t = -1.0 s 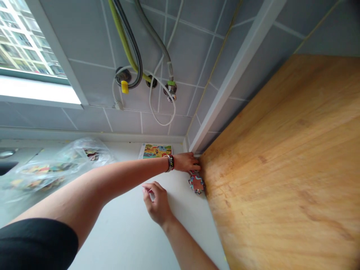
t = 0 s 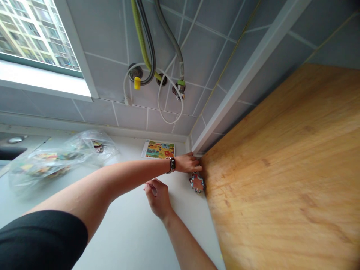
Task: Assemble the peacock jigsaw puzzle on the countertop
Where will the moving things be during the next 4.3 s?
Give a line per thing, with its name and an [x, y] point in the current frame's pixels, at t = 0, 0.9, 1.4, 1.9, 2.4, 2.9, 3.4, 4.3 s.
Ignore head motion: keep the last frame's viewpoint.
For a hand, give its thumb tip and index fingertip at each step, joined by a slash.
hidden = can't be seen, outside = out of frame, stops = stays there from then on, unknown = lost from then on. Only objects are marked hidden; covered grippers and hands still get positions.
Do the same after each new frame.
bunch of colourful jigsaw pieces: hidden hidden hidden [150, 181] [145, 193] [147, 182] [148, 186] [151, 195]
left hand: [197, 168]/[198, 168] [197, 169]/[200, 168] [181, 164]/[189, 165] [146, 182]/[152, 178] [142, 197]/[155, 180] [139, 187]/[148, 169] [131, 181]/[142, 166] [139, 190]/[152, 182]
right hand: [146, 185]/[143, 190] [146, 185]/[145, 191] [146, 185]/[142, 185] [164, 172]/[156, 167] [154, 176]/[152, 171] [153, 177]/[157, 169] [149, 182]/[155, 171] [161, 178]/[159, 173]

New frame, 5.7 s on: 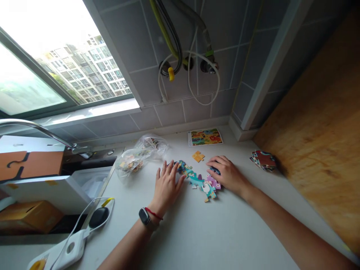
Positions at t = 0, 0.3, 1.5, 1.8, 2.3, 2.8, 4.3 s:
teal and pink jigsaw piece: hidden hidden hidden hidden hidden [210, 198] [180, 219]
white and turquoise jigsaw piece: [209, 191] [209, 191] [208, 196] [208, 197] hidden hidden [207, 199]
pink and purple jigsaw piece: [213, 182] [214, 183] [214, 182] [214, 177] [204, 179] [194, 170] [195, 172]
left hand: [182, 175]/[179, 164] [181, 168]/[180, 163] [202, 201]/[208, 198] [204, 208]/[204, 200] [206, 207]/[209, 184] [194, 183]/[191, 169] [176, 228]/[177, 207]
right hand: [208, 170]/[204, 166] [209, 169]/[204, 167] [209, 173]/[205, 166] [211, 164]/[209, 163] [207, 174]/[204, 175] [210, 191]/[208, 180] [240, 211]/[232, 194]

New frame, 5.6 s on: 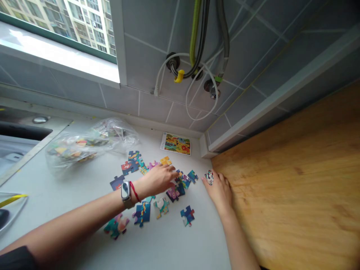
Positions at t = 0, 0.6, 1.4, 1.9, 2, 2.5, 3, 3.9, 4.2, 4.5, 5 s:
stack of brown-backed jigsaw pieces: [210, 178] [207, 182] [204, 192] [210, 187] [209, 184] [189, 165] [187, 161] [203, 164] hidden hidden hidden
left hand: [172, 186]/[176, 177] [162, 160]/[169, 156] [161, 157]/[164, 157] stops
right hand: [204, 178]/[209, 170] [205, 180]/[205, 174] [195, 191]/[197, 183] [201, 188]/[202, 179] [199, 186]/[201, 176] [180, 169]/[181, 160] [179, 164]/[181, 157] [201, 162]/[199, 161] [197, 168]/[195, 163] [196, 167]/[199, 164] [195, 164]/[193, 159]

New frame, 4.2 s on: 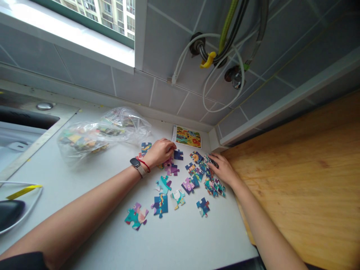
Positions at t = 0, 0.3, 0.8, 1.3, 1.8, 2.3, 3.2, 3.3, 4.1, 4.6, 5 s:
left hand: [172, 149]/[176, 151] [172, 149]/[175, 151] [172, 148]/[176, 151] [172, 148]/[176, 151] [172, 148]/[176, 151] [172, 149]/[176, 151] [172, 149]/[175, 151] [171, 149]/[175, 151] [172, 216]/[184, 194] [154, 247]/[168, 219] [109, 246]/[121, 221]
right hand: [209, 161]/[207, 156] [208, 160]/[210, 158] [207, 157]/[204, 153] [202, 157]/[199, 152] [222, 166]/[218, 163] [221, 186]/[217, 182] [213, 172]/[211, 166] [215, 176]/[213, 169] [198, 207]/[192, 195] [197, 217]/[190, 208] [200, 217]/[195, 204]

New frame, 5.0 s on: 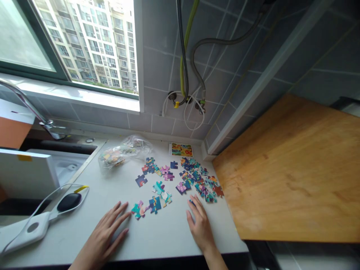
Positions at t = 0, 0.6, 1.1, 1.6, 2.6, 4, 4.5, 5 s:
navy jigsaw piece with orange-red patch: [141, 180] [141, 180] [141, 180] [141, 180] [141, 182] [136, 190] stops
navy jigsaw piece with red flower: [146, 170] [146, 170] [146, 170] [146, 170] [146, 170] [136, 179] [138, 182] [139, 181]
left hand: [124, 229]/[132, 211] [126, 227]/[132, 212] [125, 227]/[131, 212] [125, 226]/[132, 212] [141, 190]/[145, 183] [131, 177]/[133, 176] [136, 179]/[139, 180] [136, 179]/[139, 180]
right hand: [189, 212]/[186, 202] [203, 185]/[206, 179] [197, 192]/[201, 186] [190, 196]/[195, 186] [168, 215]/[165, 207] [131, 227]/[131, 204] [126, 231]/[128, 202] [132, 220]/[129, 197]

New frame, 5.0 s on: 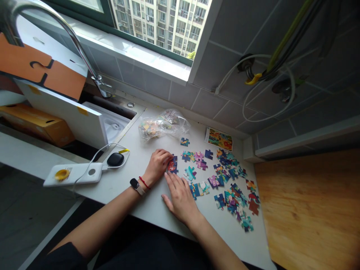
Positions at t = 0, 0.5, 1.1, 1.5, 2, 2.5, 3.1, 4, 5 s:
teal and pink jigsaw piece: hidden hidden [182, 186] [182, 186] [187, 180] [181, 173] stops
left hand: [171, 157]/[173, 159] [171, 157]/[173, 159] [170, 177]/[173, 170] stops
right hand: [164, 194]/[163, 173] [166, 183]/[170, 165] [182, 186]/[182, 175] [183, 193]/[181, 184] [189, 184]/[188, 178] [183, 179]/[184, 170] [185, 205]/[179, 201] [187, 203]/[182, 197] [198, 193]/[195, 180]

